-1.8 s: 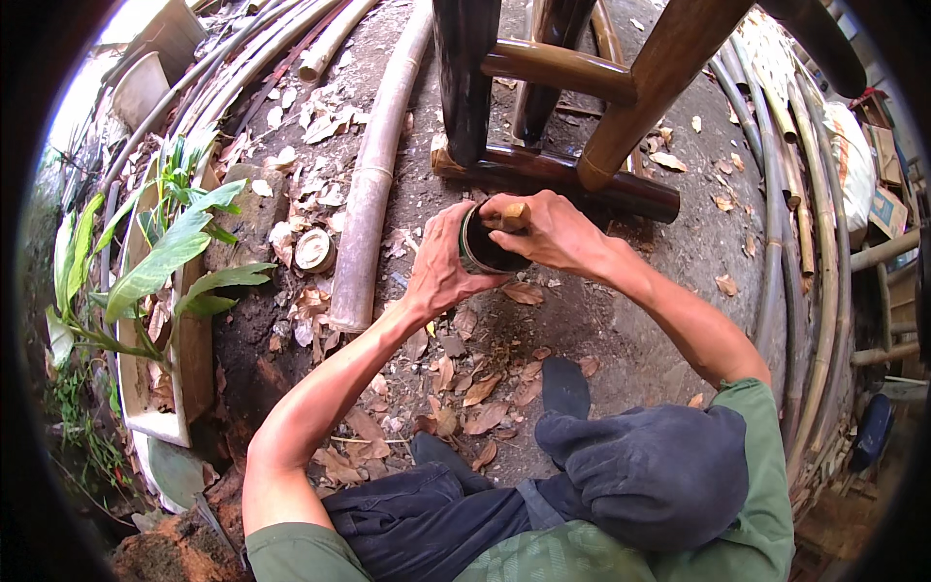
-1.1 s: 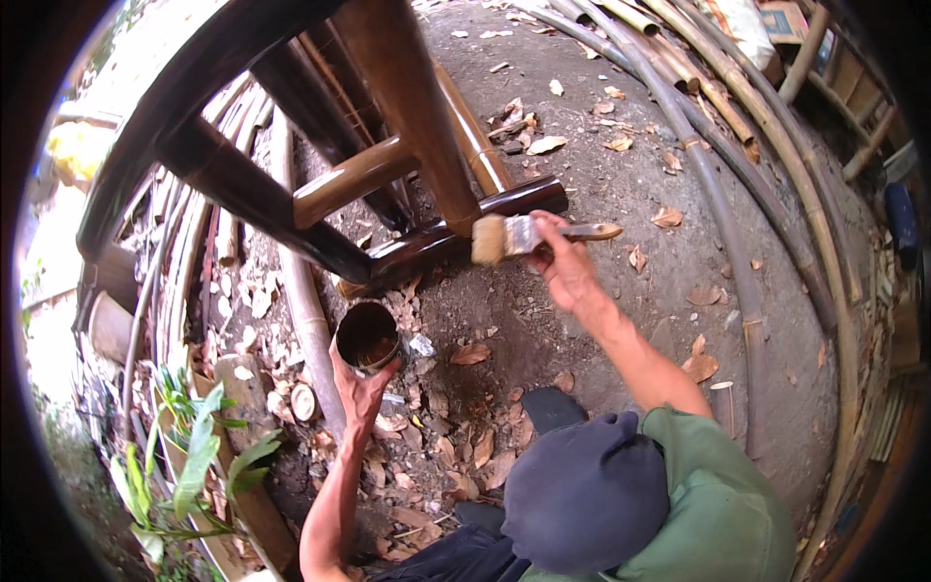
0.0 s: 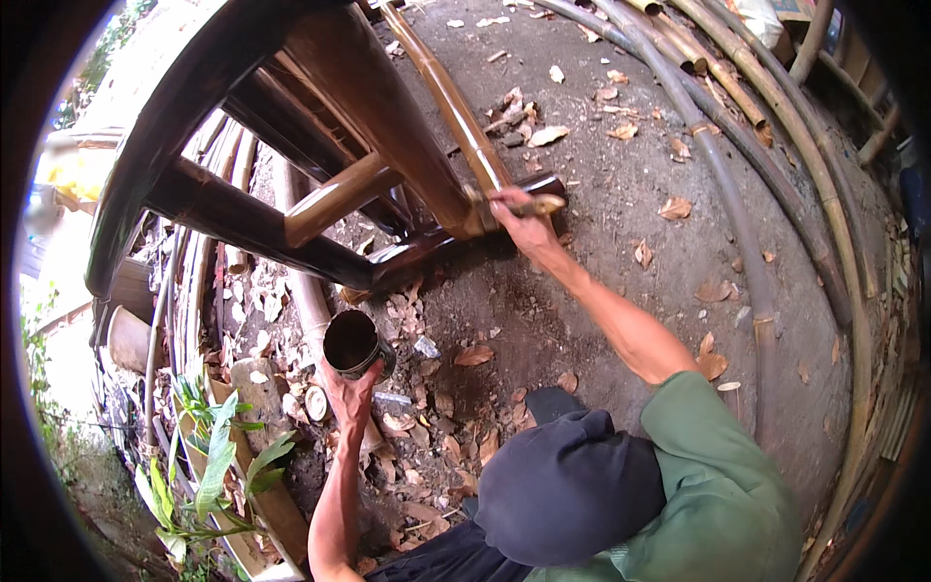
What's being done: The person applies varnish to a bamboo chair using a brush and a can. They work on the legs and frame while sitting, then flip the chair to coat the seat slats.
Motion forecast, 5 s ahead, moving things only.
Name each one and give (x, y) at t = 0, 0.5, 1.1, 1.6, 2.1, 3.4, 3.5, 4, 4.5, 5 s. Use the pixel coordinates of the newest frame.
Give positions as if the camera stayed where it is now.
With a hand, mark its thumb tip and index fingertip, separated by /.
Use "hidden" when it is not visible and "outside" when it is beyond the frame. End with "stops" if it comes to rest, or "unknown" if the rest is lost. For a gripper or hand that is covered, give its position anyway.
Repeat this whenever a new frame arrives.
green varnish can: (355, 343) (340, 354) (340, 356) (343, 347) (344, 345) (277, 559) outside (173, 565) (99, 488) hidden
wooden-handled paintbrush: (512, 208) (487, 139) (500, 158) (432, 25) outside (223, 26) outside (217, 42) outside outside
left hand: (373, 369)/(336, 348) (363, 374)/(321, 354) (367, 374)/(323, 354) (368, 368)/(323, 345) (371, 366)/(329, 339) (322, 570)/(245, 554) outside outside/(149, 551) (145, 553)/(78, 452) unknown
right hand: (484, 205)/(481, 194) (477, 143)/(477, 140) (492, 155)/(492, 154) (451, 12)/(444, 14) outside (216, 30)/(222, 30) outside (212, 40)/(210, 48) outside outside

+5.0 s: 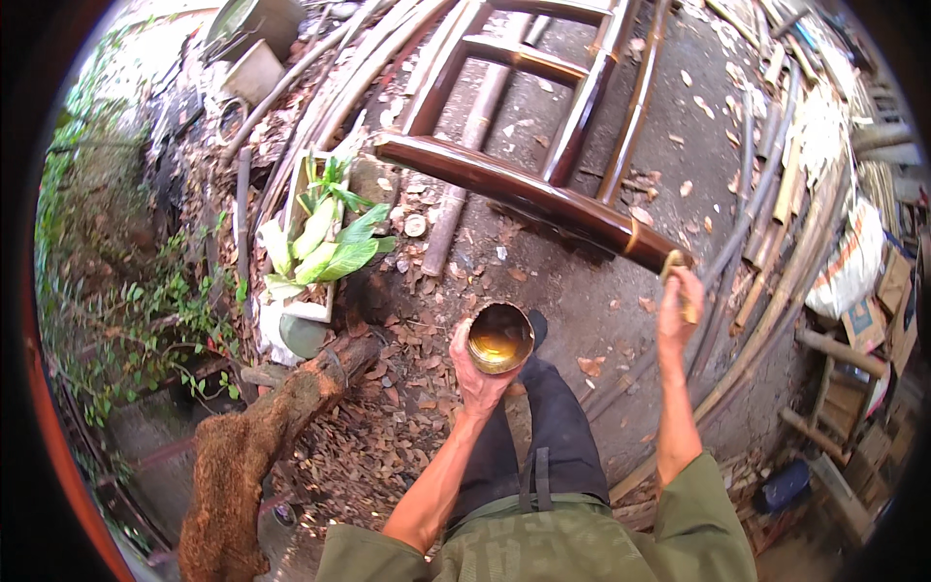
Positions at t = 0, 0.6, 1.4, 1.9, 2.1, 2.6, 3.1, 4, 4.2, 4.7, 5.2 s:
green varnish can: (499, 338) (441, 319) (401, 264) (411, 255) (409, 253) (435, 294) (468, 372) (500, 425) (516, 429) (524, 417) (527, 418)
wooden-handled paintbrush: (681, 284) (449, 163) (495, 4) (608, 200) (712, 259) (752, 308) (625, 286) (502, 369) (503, 391) (524, 430) (525, 429)
left hand: (520, 354)/(470, 324) (479, 333)/(416, 312) (439, 280)/(376, 271) (454, 268)/(388, 266) (456, 264)/(388, 261) (482, 301)/(413, 295) (513, 359)/(457, 370) (507, 407)/(508, 430) (517, 412)/(526, 432) (541, 400)/(542, 416) (602, 383)/(604, 388)
right hand: (676, 279)/(676, 269) (449, 176)/(434, 165) (481, 20)/(473, 22) (604, 194)/(602, 191) (704, 246)/(703, 241) (739, 302)/(746, 294) (624, 278)/(620, 274) (506, 368)/(498, 368) (508, 391)/(498, 396) (539, 418)/(535, 429) (550, 419)/(538, 427)

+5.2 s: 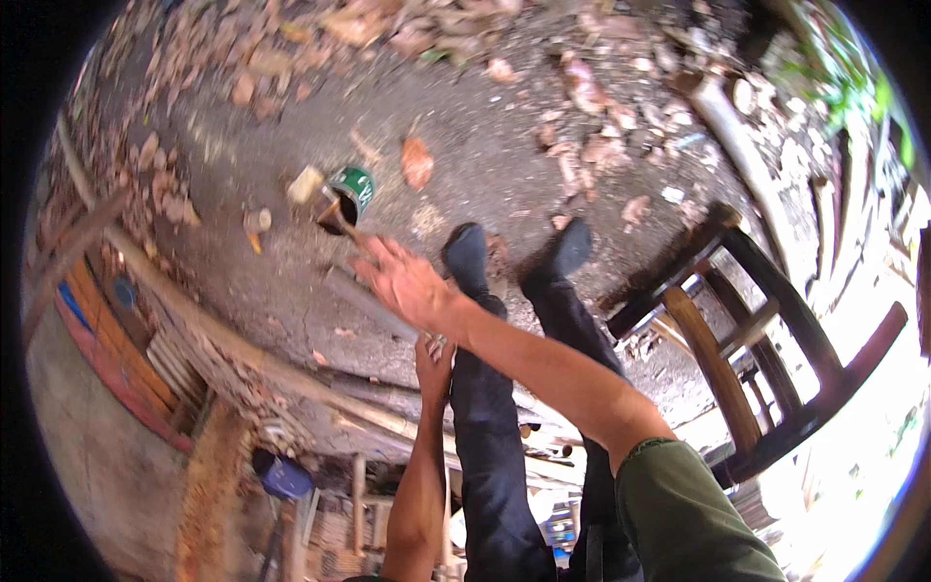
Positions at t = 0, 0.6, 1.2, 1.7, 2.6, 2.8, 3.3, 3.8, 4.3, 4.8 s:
bamboo bench chair: (756, 349) (756, 349) (756, 349) (771, 313) (771, 311) (768, 321) (750, 360) (700, 433) (719, 441) (722, 444)
left hand: (448, 340)/(423, 329) (406, 330)/(394, 311) (907, 203)/(862, 167) unknown
right hand: (381, 284)/(355, 259) (611, 450)/(604, 438) (646, 511)/(637, 492) (650, 506)/(638, 493) (656, 496)/(637, 488) (642, 495)/(621, 485) (594, 499)/(568, 482) (630, 561)/(625, 540) outside/(660, 581) outside/(694, 572)

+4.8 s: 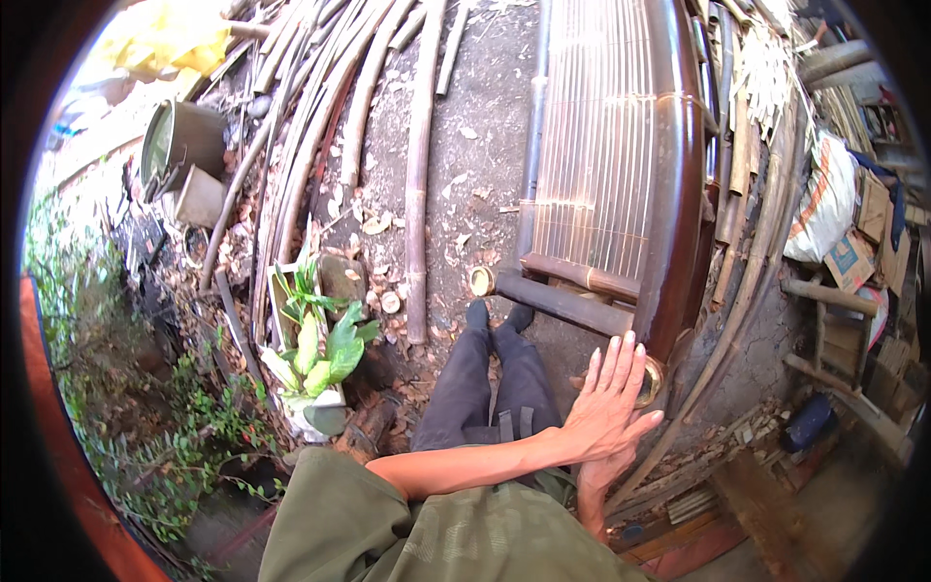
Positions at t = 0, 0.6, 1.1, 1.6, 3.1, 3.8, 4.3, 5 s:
bamboo bench chair: (611, 175) (621, 146) (621, 88) (645, 66) (559, 55) (555, 70) (615, 77) (644, 145)
left hand: (656, 415)/(639, 348) (633, 241)/(621, 193) outside/(619, 6) outside outside outside outside (740, 25)/(742, 45)
right hand: (615, 420)/(629, 402) (589, 423)/(614, 430) (559, 420)/(589, 444) (523, 409)/(532, 447) (524, 198)/(553, 200) (513, 225)/(535, 215) (602, 234)/(626, 215) (525, 189)/(523, 186)

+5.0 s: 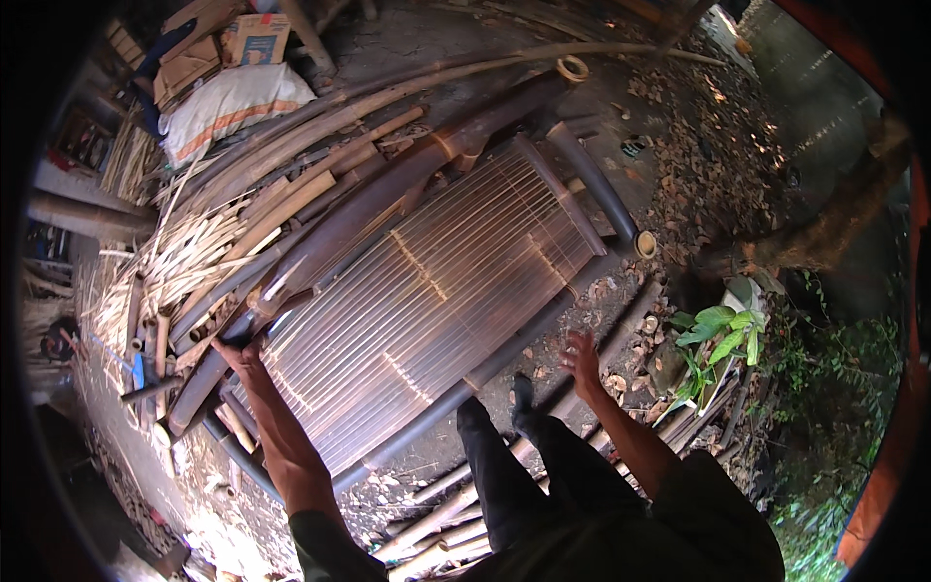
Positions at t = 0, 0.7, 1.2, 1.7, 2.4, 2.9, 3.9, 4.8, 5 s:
green varnish can: (631, 147) (631, 147) (631, 147) (631, 147) (631, 147) (631, 147) (625, 142) (489, 217) (478, 222)
wooden-handled paintbrush: hidden hidden (633, 135) (633, 135) (633, 135) (633, 135) (634, 136) (491, 216) (474, 221)
bamboo bench chair: (407, 284) (417, 285) (429, 271) stops
left hand: (195, 334)/(207, 311) (232, 312)/(226, 313) (444, 446)/(423, 448) (546, 334)/(526, 334) (601, 322)/(584, 330) (661, 356)/(663, 363) (699, 307)/(700, 312) (674, 345)/(677, 347) (679, 340)/(682, 338)
right hand: (582, 327)/(561, 329) (526, 399)/(521, 387) (586, 412)/(585, 406) (652, 354)/(652, 352) (670, 231)/(672, 226) (634, 158)/(631, 133) (640, 147)/(621, 128) (512, 213)/(475, 207) (496, 223)/(456, 215)

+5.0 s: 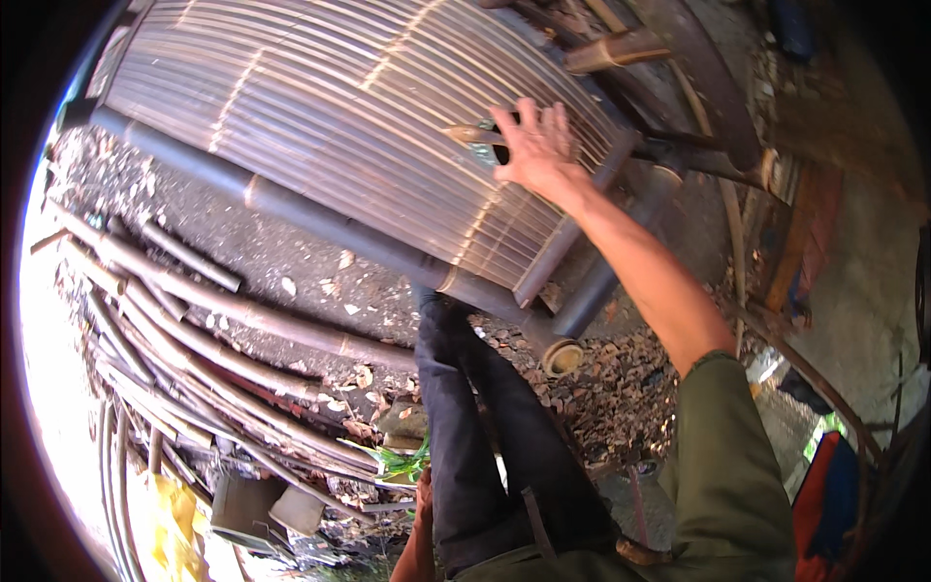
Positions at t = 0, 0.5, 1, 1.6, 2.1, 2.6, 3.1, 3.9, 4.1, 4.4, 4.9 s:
wooden-handled paintbrush: (492, 138) (504, 131) (685, 258) (631, 320) (628, 336) (662, 331) (643, 287) (562, 149) (549, 133) (538, 120) (534, 129)
left hand: (436, 467)/(440, 466) (413, 449)/(418, 446) (361, 221)/(350, 195) (409, 127)/(402, 86) (396, 124)/(392, 83) (397, 98)/(397, 64) (412, 124)/(425, 91) (455, 60)/(433, 22) stops
right hand: (499, 173)/(494, 107) (488, 135)/(504, 111) (720, 279)/(710, 261) (650, 340)/(650, 320) (646, 358)/(649, 341) (656, 358)/(665, 348) (654, 385)/(663, 377) (542, 153)/(552, 137) (531, 137)/(539, 124) (521, 126)/(529, 112) (517, 132)/(524, 116)

